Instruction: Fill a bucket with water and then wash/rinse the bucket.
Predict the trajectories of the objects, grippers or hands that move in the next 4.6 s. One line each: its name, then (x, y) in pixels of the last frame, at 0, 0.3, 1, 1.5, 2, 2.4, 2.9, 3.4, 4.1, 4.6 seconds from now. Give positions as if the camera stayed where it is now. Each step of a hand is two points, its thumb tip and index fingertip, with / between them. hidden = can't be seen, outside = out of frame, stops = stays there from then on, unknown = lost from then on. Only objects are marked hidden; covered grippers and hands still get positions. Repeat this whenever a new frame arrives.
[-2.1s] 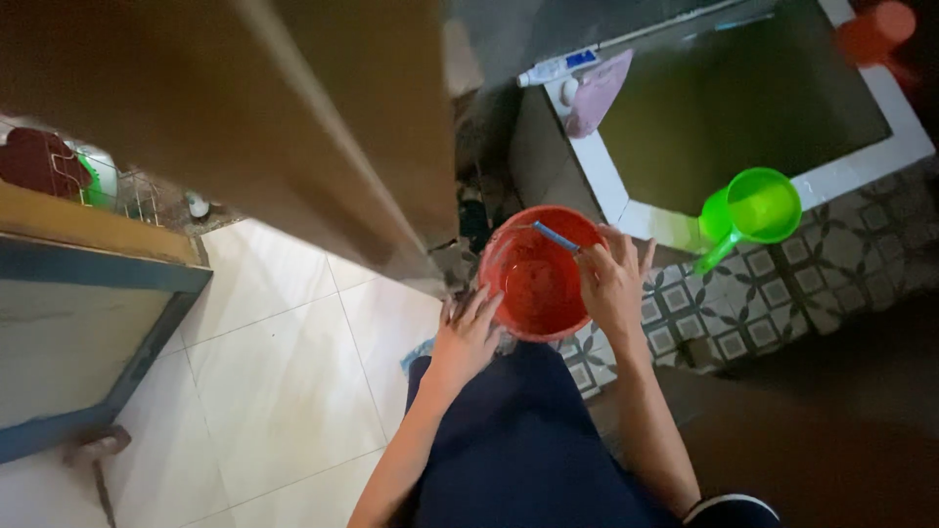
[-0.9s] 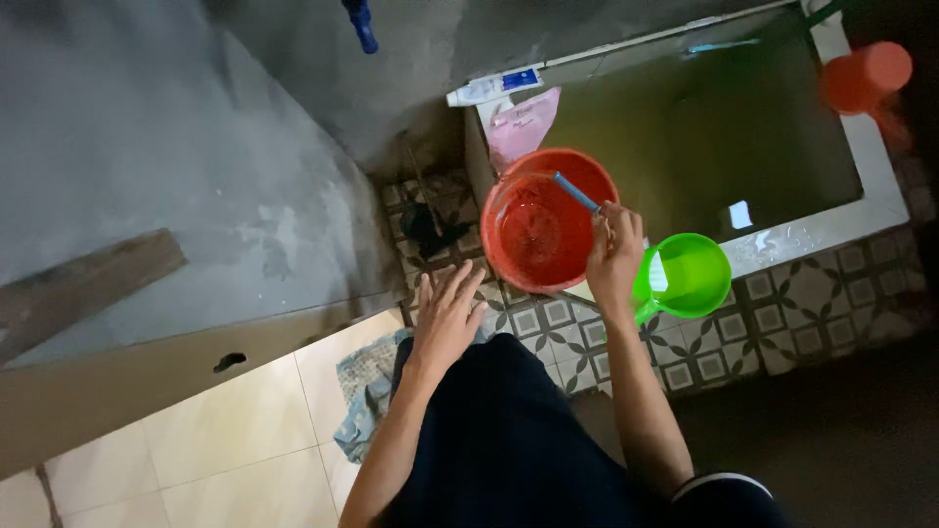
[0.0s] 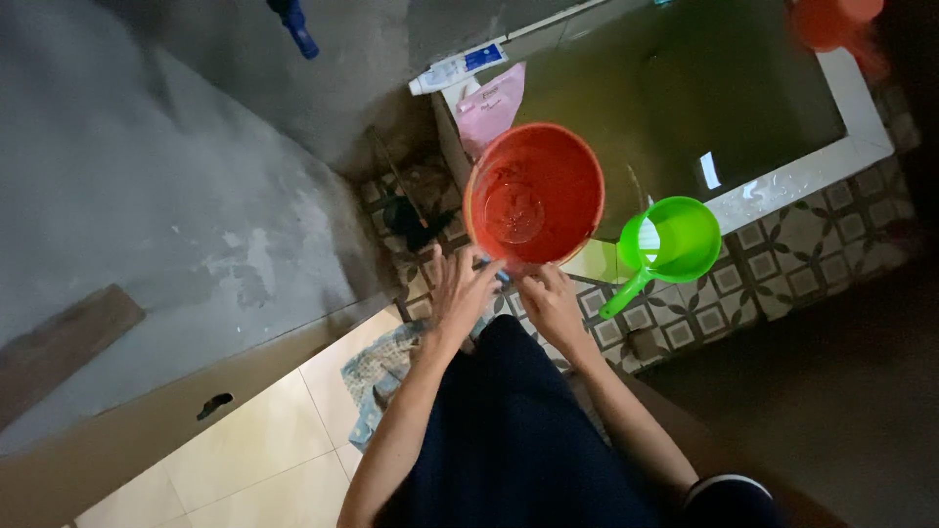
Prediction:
green plastic water dipper: (672, 242) (672, 242) (672, 212) (626, 187) (614, 189) (636, 143) (649, 113) (627, 128) stops
left hand: (499, 283)/(500, 257) (498, 287)/(496, 269) (499, 291)/(498, 276) (493, 290)/(493, 274) (505, 300)/(499, 272) (504, 294)/(499, 271) (501, 289)/(501, 266) (500, 292)/(496, 273) stops
right hand: (521, 291)/(516, 280) (562, 276)/(574, 252) (623, 254)/(668, 242) (601, 225)/(615, 214) (596, 216)/(610, 212) (636, 193)/(640, 188) (657, 194)/(675, 182) (635, 208)/(651, 194) (629, 217)/(640, 200) (628, 218)/(638, 202)

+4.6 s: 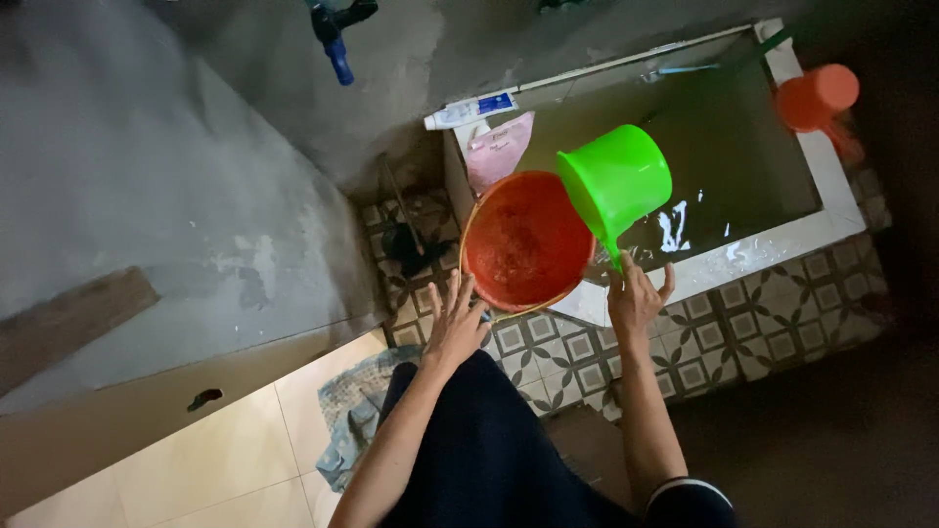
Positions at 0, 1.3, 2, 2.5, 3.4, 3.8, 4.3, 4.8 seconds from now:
green plastic water dipper: (615, 180) (613, 242) (613, 233) (648, 198) (626, 198) (622, 200) (617, 199) (609, 201)
right hand: (613, 265)/(623, 252) (588, 273)/(604, 267) (606, 264)/(620, 269) (646, 259)/(655, 253) (638, 272)/(658, 254) (633, 274)/(652, 253) (627, 279)/(636, 263) (617, 282)/(624, 273)

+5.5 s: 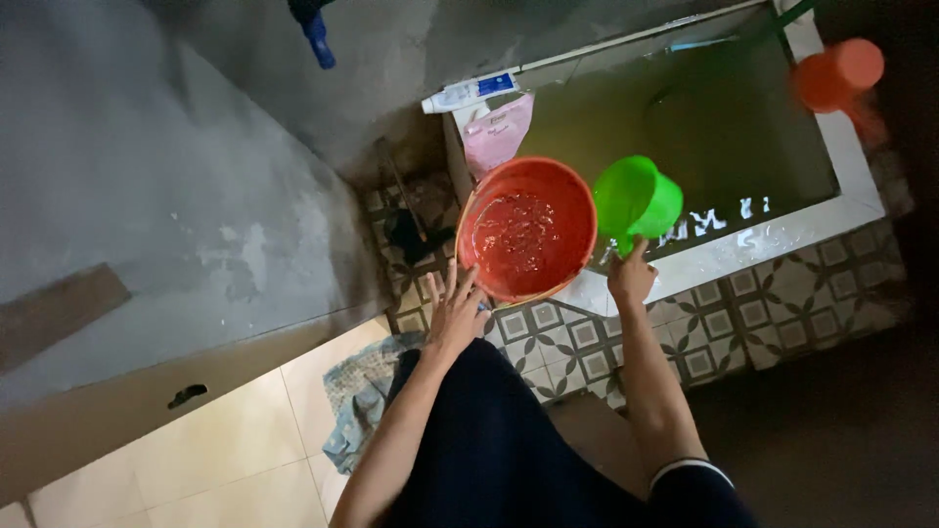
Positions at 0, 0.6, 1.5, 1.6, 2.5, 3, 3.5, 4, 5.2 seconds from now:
green plastic water dipper: (635, 201) (619, 229) (610, 220) (613, 212) (629, 185) (629, 188) (625, 186) (610, 182) (620, 230)
right hand: (612, 253)/(637, 233) (589, 260)/(606, 238) (597, 253)/(617, 252) (605, 251)/(621, 250) (637, 260)/(656, 236) (638, 261)/(655, 237) (629, 268)/(640, 244) (619, 261)/(626, 242) (593, 270)/(609, 242)

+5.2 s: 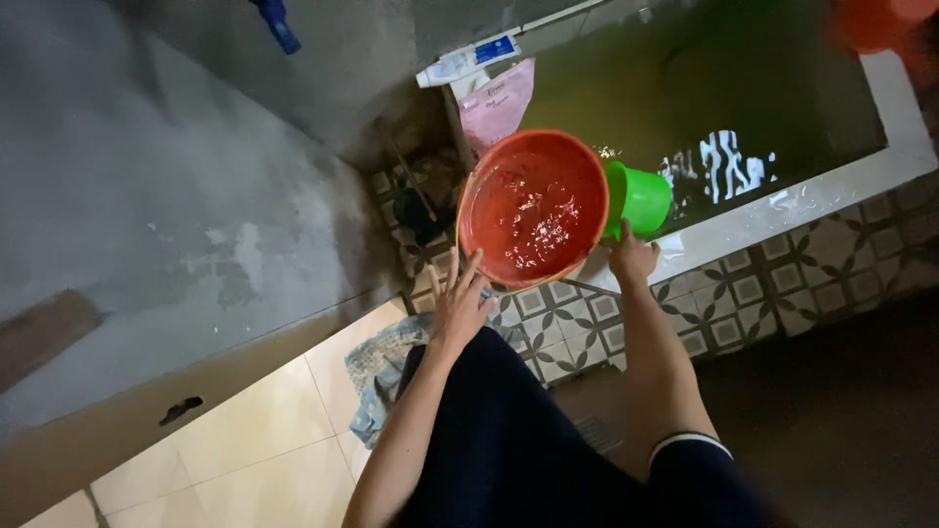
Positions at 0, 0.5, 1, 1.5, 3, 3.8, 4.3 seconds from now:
green plastic water dipper: (637, 201) (628, 203) (633, 187) (665, 148) (616, 154) (655, 164) (636, 198)
right hand: (607, 245)/(624, 214) (595, 238)/(611, 214) (620, 231)/(640, 219) (650, 229)/(678, 205) (633, 239)/(627, 218) (634, 219)/(654, 196) (614, 241)/(627, 215)

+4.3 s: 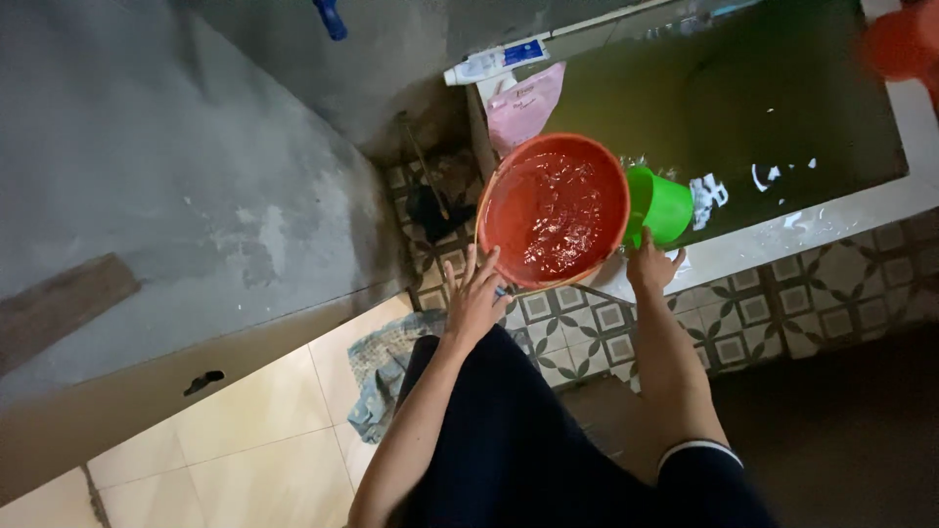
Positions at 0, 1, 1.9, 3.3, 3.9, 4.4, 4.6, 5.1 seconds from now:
green plastic water dipper: (656, 207) (644, 194) (662, 154) (673, 145) (663, 199) (648, 215) (647, 209) (674, 175)
right hand: (631, 249)/(646, 223) (626, 229)/(645, 219) (670, 235)/(689, 210) (658, 237)/(672, 217) (640, 248)/(654, 225) (619, 247)/(628, 228) (626, 236)/(638, 221) (667, 223)/(686, 212)

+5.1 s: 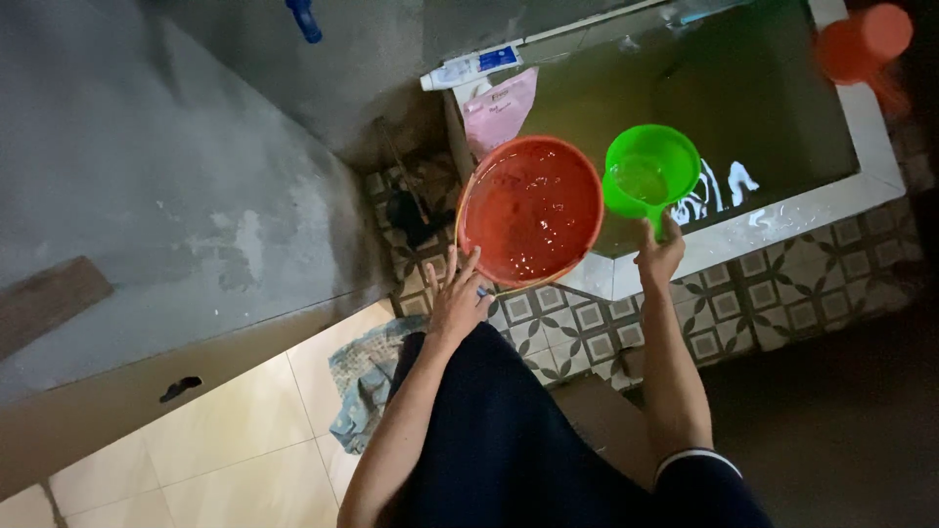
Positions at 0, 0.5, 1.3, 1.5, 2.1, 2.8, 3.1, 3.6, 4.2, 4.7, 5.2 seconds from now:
red plastic bucket with blue handle grip: (530, 210) (530, 212) (528, 212) (529, 212) (530, 211) (529, 211) (531, 211) (531, 211) (526, 215) (516, 222) (499, 264)
green plastic water dipper: (650, 172) (645, 144) (619, 149) (614, 153) (674, 192) (660, 263) stops
left hand: (491, 299)/(481, 289) (491, 299)/(481, 291) (493, 298)/(481, 289) (491, 298)/(479, 289) (491, 298)/(479, 285) (490, 296)/(478, 288) (491, 297)/(480, 283) (486, 293)/(479, 276) (465, 271)/(465, 250) (456, 280)/(456, 264) (444, 294)/(432, 270)
right hand: (645, 218)/(662, 208) (645, 223)/(668, 205) (623, 238)/(635, 223) (623, 240)/(631, 230) (627, 256)/(654, 262) (609, 297)/(646, 304) (611, 298)/(656, 308) (532, 290)/(548, 267) (522, 227)/(537, 234) (545, 207)/(555, 210) (507, 263)/(514, 259)

